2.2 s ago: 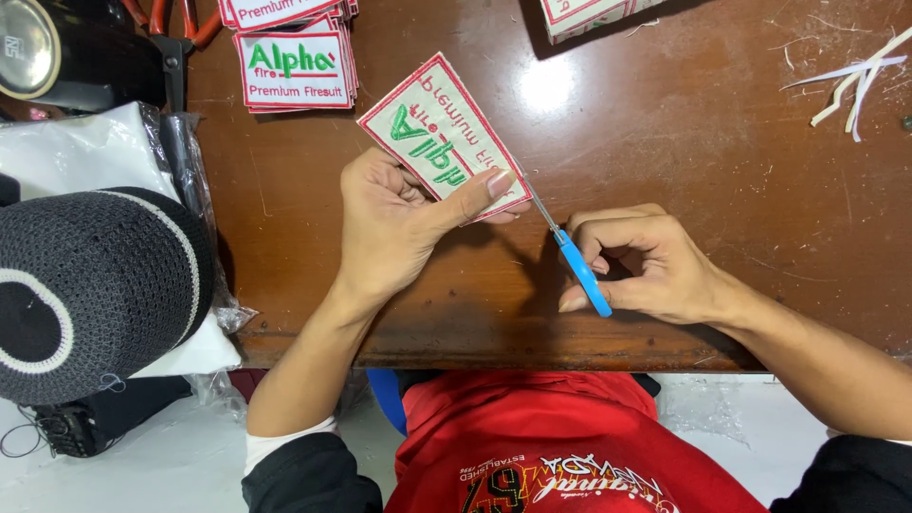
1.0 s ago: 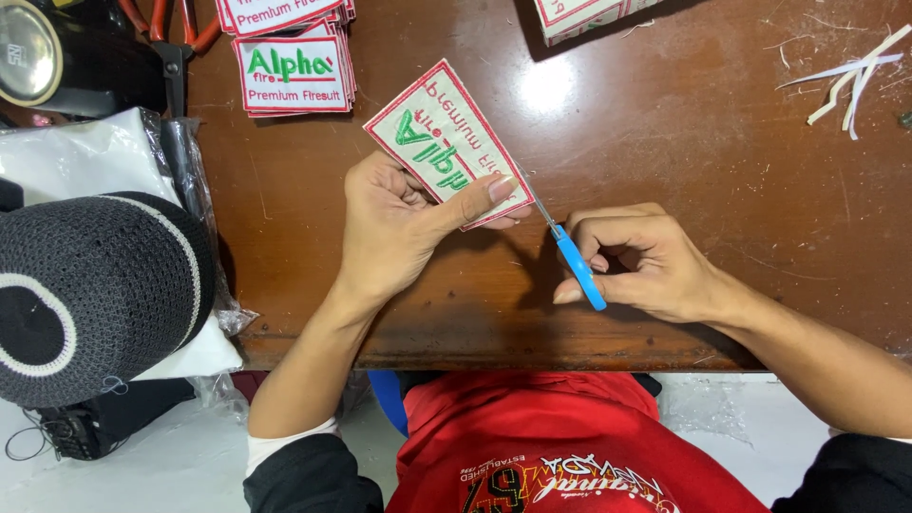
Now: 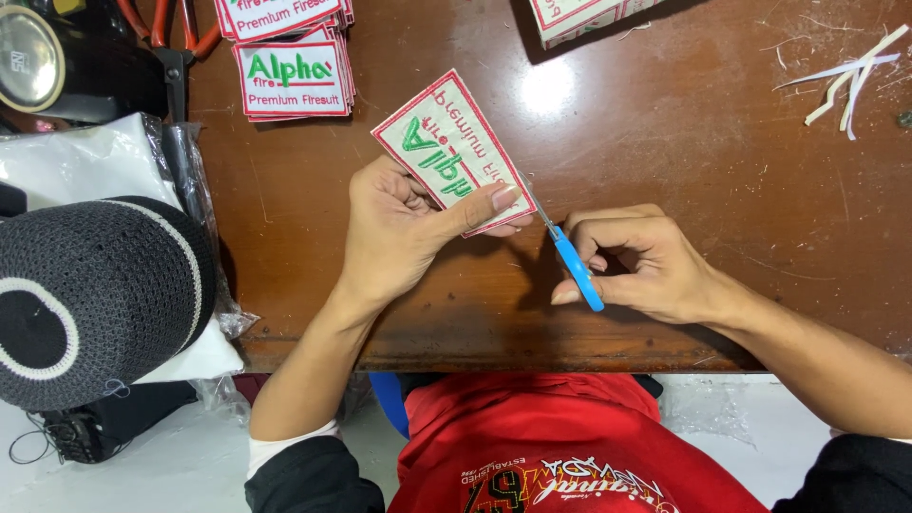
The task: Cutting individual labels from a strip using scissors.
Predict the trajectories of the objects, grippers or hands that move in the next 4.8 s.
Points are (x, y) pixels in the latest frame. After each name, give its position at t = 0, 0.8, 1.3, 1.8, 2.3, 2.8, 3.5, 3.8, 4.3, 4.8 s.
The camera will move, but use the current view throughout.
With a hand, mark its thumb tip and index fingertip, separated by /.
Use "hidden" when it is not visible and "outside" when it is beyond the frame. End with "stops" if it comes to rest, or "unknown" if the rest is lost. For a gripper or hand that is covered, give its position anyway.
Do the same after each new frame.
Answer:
red-bordered Alpha label: (455, 152) (460, 156) (462, 160) (466, 162) (470, 164) (473, 166) (477, 168) (479, 170) (479, 179) (488, 191)
left hand: (508, 197)/(505, 185) (501, 186)/(510, 189) (508, 193)/(513, 195) (509, 194)/(514, 195) (513, 197)/(516, 194) (518, 198)/(523, 199) (518, 198)/(525, 200) (520, 202)/(526, 203) (496, 181)/(497, 188) (510, 190)/(505, 202)

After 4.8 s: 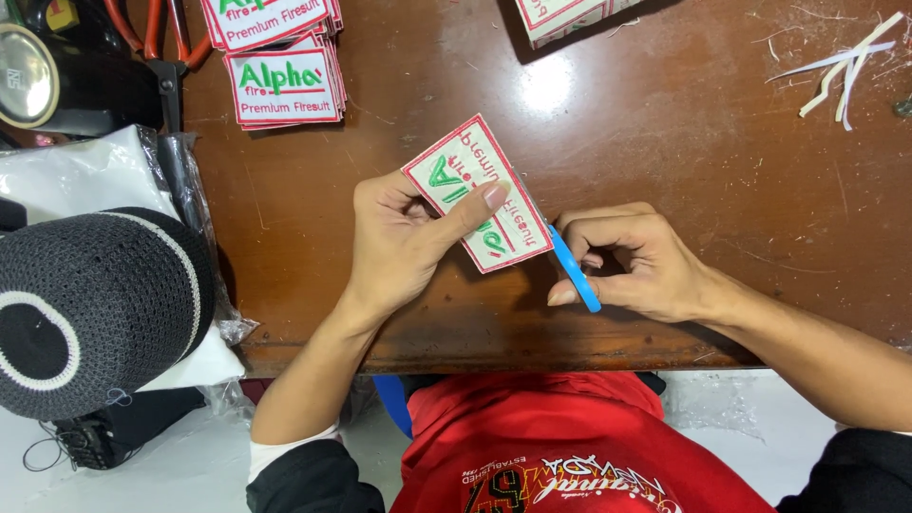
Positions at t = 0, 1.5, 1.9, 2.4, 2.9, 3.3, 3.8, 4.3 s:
red-bordered Alpha label: (477, 194) (490, 203) (494, 206) (500, 212) (502, 218) stops
left hand: (499, 193)/(495, 204) (513, 205)/(514, 211) (517, 206)/(518, 212) (523, 209)/(525, 222) (531, 214)/(527, 200) stops
right hand: (546, 300)/(591, 285) (548, 293)/(604, 274) (551, 294)/(603, 276) (550, 293)/(600, 276) (544, 288)/(585, 281) (548, 287)/(586, 278) (545, 287)/(584, 279) (553, 272)/(592, 273)

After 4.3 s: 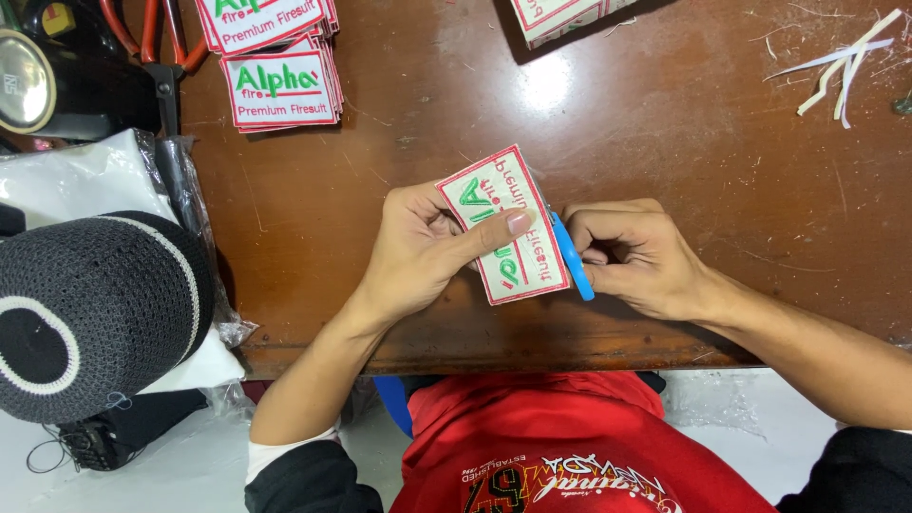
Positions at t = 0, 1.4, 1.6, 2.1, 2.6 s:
blue-handled scissors: (557, 224) (559, 222) (559, 222) (562, 222) (568, 203)

